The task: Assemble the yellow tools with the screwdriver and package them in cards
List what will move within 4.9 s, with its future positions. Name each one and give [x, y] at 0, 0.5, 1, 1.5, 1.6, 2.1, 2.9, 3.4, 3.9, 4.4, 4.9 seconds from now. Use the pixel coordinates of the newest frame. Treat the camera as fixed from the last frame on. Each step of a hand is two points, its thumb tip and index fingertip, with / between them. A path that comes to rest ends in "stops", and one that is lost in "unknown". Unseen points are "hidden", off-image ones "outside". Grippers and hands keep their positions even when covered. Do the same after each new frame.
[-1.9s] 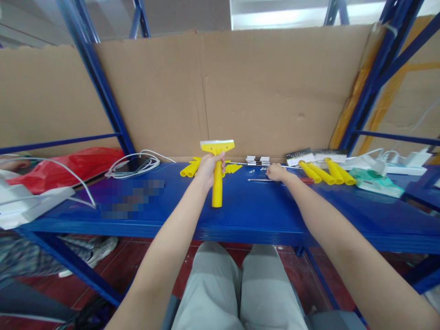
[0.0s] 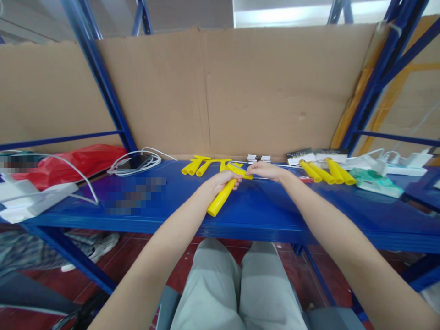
right hand: [247, 173]/[247, 177] [247, 174]/[247, 177] [246, 174]/[249, 173] [243, 174]/[249, 170] [243, 175]/[248, 170] [245, 166]/[250, 167] [286, 180]/[288, 181] [285, 181]/[288, 182] [284, 176]/[286, 176] [277, 177]/[283, 177] [277, 180]/[282, 178]

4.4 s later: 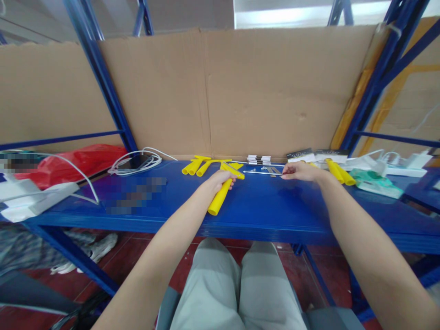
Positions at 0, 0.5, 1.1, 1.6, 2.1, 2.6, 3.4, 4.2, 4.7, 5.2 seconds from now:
yellow T-shaped scraper: [225, 188] [225, 188] [225, 188] [226, 188] [225, 189] [222, 188] [217, 187] stops
red-handled screwdriver: [278, 174] [277, 176] [278, 177] [278, 177] [276, 173] [271, 172] [263, 175] [261, 173] stops
left hand: [237, 178]/[236, 175] [236, 178]/[237, 175] [237, 178]/[237, 176] [237, 178]/[237, 175] [237, 178]/[236, 176] [233, 177]/[233, 176] [227, 177]/[228, 177] stops
right hand: [278, 178]/[283, 177] [277, 180]/[283, 178] [277, 179]/[282, 178] [278, 179]/[283, 177] [278, 175]/[282, 174] [274, 173]/[280, 176] [269, 179]/[272, 179] [265, 175]/[268, 175] [270, 175]/[272, 174] [267, 179]/[269, 176]

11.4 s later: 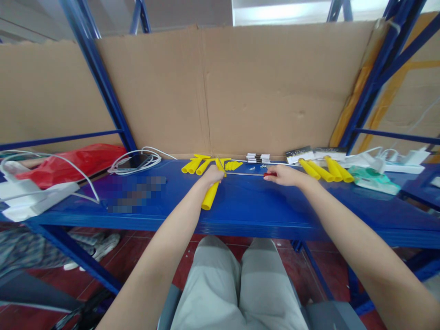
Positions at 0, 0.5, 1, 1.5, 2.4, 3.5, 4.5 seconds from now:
yellow T-shaped scraper: [215, 185] [215, 185] [215, 185] [216, 185] [219, 184] [225, 184] [226, 184]
red-handled screwdriver: [258, 175] [260, 174] [260, 174] [262, 175] [264, 177] [268, 179] [268, 180]
left hand: [224, 177]/[225, 176] [224, 177]/[226, 176] [225, 177]/[226, 176] [226, 177]/[227, 176] [228, 176]/[230, 174] [232, 181]/[234, 171] [231, 181]/[242, 173]
right hand: [264, 176]/[270, 181] [268, 178]/[270, 175] [266, 178]/[271, 177] [269, 180]/[272, 179] [269, 180]/[273, 182] [268, 180]/[266, 178] [257, 176]/[249, 172]

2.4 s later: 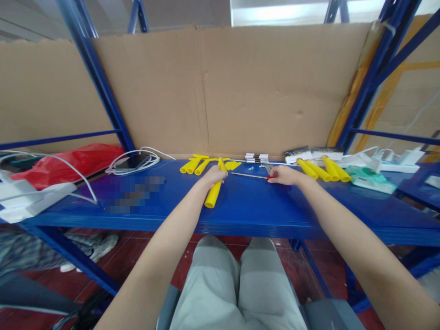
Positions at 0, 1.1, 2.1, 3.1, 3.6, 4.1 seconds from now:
yellow T-shaped scraper: [217, 184] [224, 184] [224, 184] [225, 185] [229, 179] [228, 178]
left hand: [227, 176]/[229, 173] [231, 181]/[233, 171] [230, 181]/[241, 172] [234, 183]/[243, 175] [233, 181]/[242, 175] [233, 177]/[243, 172]
right hand: [268, 180]/[272, 182] [267, 180]/[264, 178] [256, 176]/[248, 172] [258, 174]/[255, 175] [260, 175]/[257, 177] [248, 174]/[248, 176]

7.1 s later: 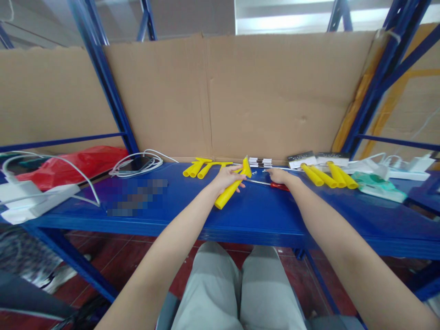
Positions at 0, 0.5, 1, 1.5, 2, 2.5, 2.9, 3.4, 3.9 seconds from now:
left hand: [246, 177]/[242, 164] [247, 179]/[245, 168] [247, 180]/[245, 168] [247, 181]/[247, 169] [248, 180]/[246, 170] [248, 181]/[247, 170] [246, 181]/[244, 169] [246, 183]/[248, 177] [246, 185]/[247, 180]
right hand: [268, 177]/[263, 172] [267, 177]/[262, 172] [268, 176]/[261, 172] [268, 176]/[262, 172] [267, 177]/[263, 175] [270, 177]/[265, 177] [270, 174]/[263, 172] [253, 170]/[249, 169] [248, 174]/[247, 172]

